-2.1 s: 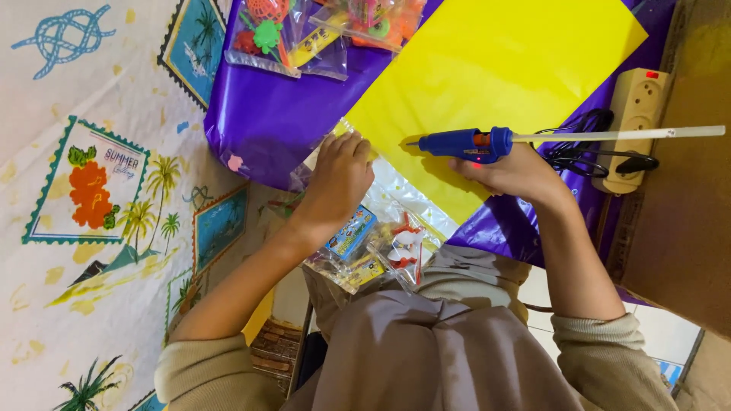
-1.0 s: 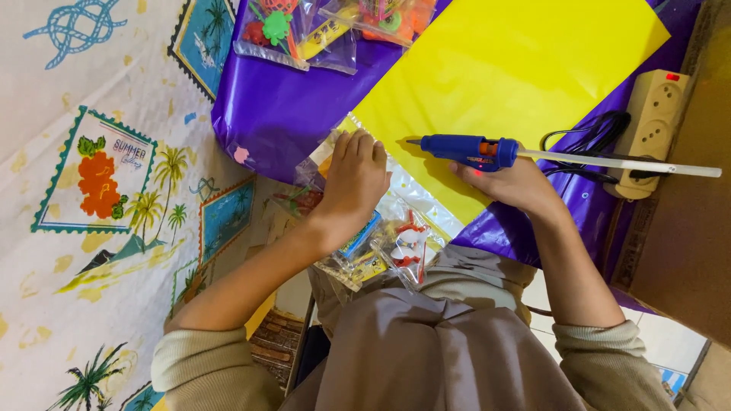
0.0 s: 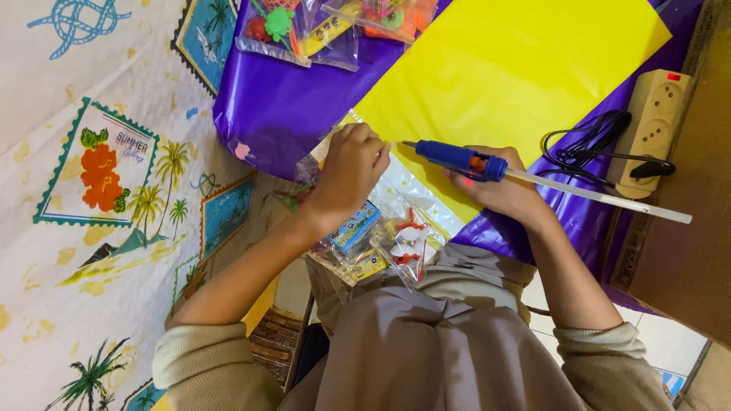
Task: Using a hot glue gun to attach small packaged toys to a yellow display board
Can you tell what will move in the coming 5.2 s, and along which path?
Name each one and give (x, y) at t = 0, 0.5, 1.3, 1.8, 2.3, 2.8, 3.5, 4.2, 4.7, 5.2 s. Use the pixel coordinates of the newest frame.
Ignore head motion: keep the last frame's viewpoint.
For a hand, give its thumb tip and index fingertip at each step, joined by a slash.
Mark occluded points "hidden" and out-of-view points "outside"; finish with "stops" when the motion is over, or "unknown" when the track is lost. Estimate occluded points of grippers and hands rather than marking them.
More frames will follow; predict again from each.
blue hot glue gun: (461, 160) (434, 171) (430, 171) (431, 172) (431, 173) (432, 174) (434, 177) (437, 181) (430, 196) (433, 189)
left hand: (389, 149)/(386, 148) (383, 137)/(380, 140) (384, 136)/(380, 144) (384, 137)/(380, 144) (385, 138)/(381, 144) (385, 137)/(381, 143) (385, 136)/(380, 142) (385, 136)/(380, 142) (385, 146)/(381, 146) (376, 156)/(383, 146)
right hand: (449, 178)/(460, 180) (438, 194)/(441, 174) (436, 193)/(437, 172) (437, 192)/(438, 173) (439, 191)/(442, 179) (438, 194)/(442, 180) (441, 197)/(444, 182) (444, 198)/(447, 188) (448, 186)/(442, 179) (462, 209)/(449, 185)

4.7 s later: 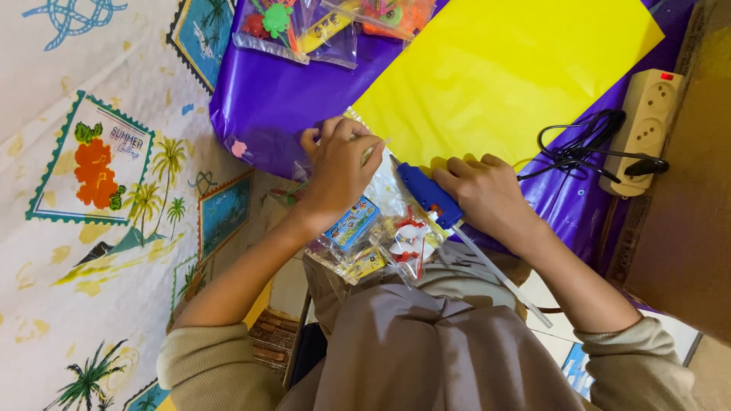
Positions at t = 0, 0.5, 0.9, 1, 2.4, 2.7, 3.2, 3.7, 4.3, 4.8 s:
blue hot glue gun: (431, 194) (433, 187) (463, 171) (464, 167) (446, 189) (439, 189) (434, 185) (429, 194) (428, 199) (483, 132)
right hand: (448, 184)/(442, 177) (463, 207)/(449, 184) (480, 196)/(466, 167) (477, 191)/(463, 167) (450, 208)/(452, 189) (444, 208)/(445, 184) (439, 203)/(443, 184) (442, 188)/(443, 181) (448, 183)/(441, 176) (517, 149)/(506, 125)

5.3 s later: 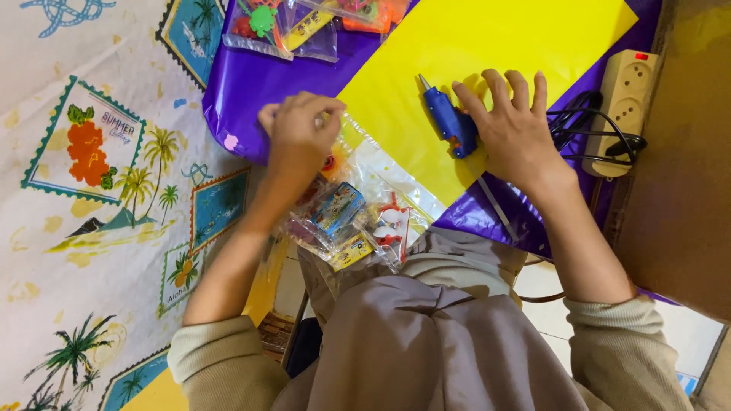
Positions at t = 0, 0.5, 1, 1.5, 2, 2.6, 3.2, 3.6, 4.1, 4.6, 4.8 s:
clear packet with blue and red-white toys: (365, 210) (362, 211) (359, 202) (359, 204) (357, 204) (351, 189) (360, 206) stops
left hand: (338, 117)/(344, 110) (351, 121)/(333, 122) (351, 109)/(333, 108) (353, 113)/(331, 110) (354, 112)/(330, 108) (353, 114)/(330, 109) (355, 116)/(331, 110) (354, 111)/(331, 106) (346, 105)/(327, 102) (348, 103)/(328, 98) (346, 98)/(328, 96)
right hand: (490, 132)/(461, 86) (390, 164)/(370, 138) (389, 169)/(370, 133) (398, 175)/(387, 157) (367, 247)/(330, 208) (378, 204)/(361, 162) (387, 164)/(365, 138) (395, 166)/(366, 139) (402, 164)/(372, 148) (396, 158)/(370, 140) (396, 167)/(371, 140)

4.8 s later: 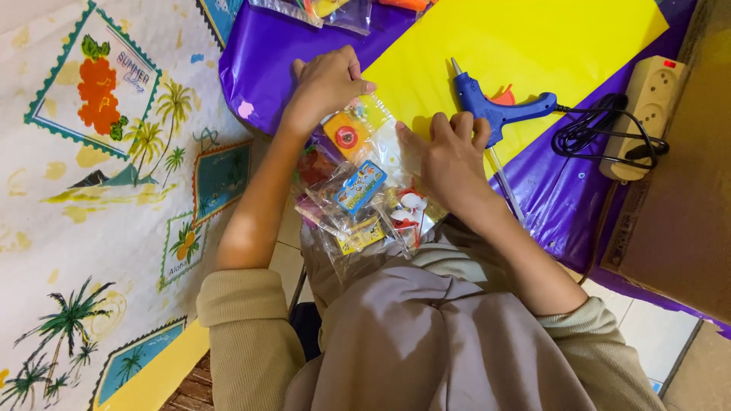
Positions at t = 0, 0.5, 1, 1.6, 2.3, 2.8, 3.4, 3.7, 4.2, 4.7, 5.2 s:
clear packet with blue and red-white toys: (383, 192) (382, 193) (379, 189) (376, 189) (378, 187) (376, 185) (375, 187) (365, 193) stops
left hand: (372, 84)/(354, 80) (376, 91)/(349, 85) (365, 81)/(350, 83) (367, 91)/(349, 72) (360, 79)/(349, 71) (356, 70)/(349, 68) (363, 85)/(346, 70) (347, 70)/(338, 66) (465, 119)/(480, 81) (719, 295)/outside (696, 338)/(724, 302)
right hand: (421, 156)/(399, 127) (422, 142)/(402, 125) (415, 160)/(393, 124) (399, 139)/(383, 115) (412, 147)/(392, 122) (412, 158)/(395, 125) (414, 156)/(391, 122) (419, 163)/(408, 149) (527, 215)/(526, 189) outside outside

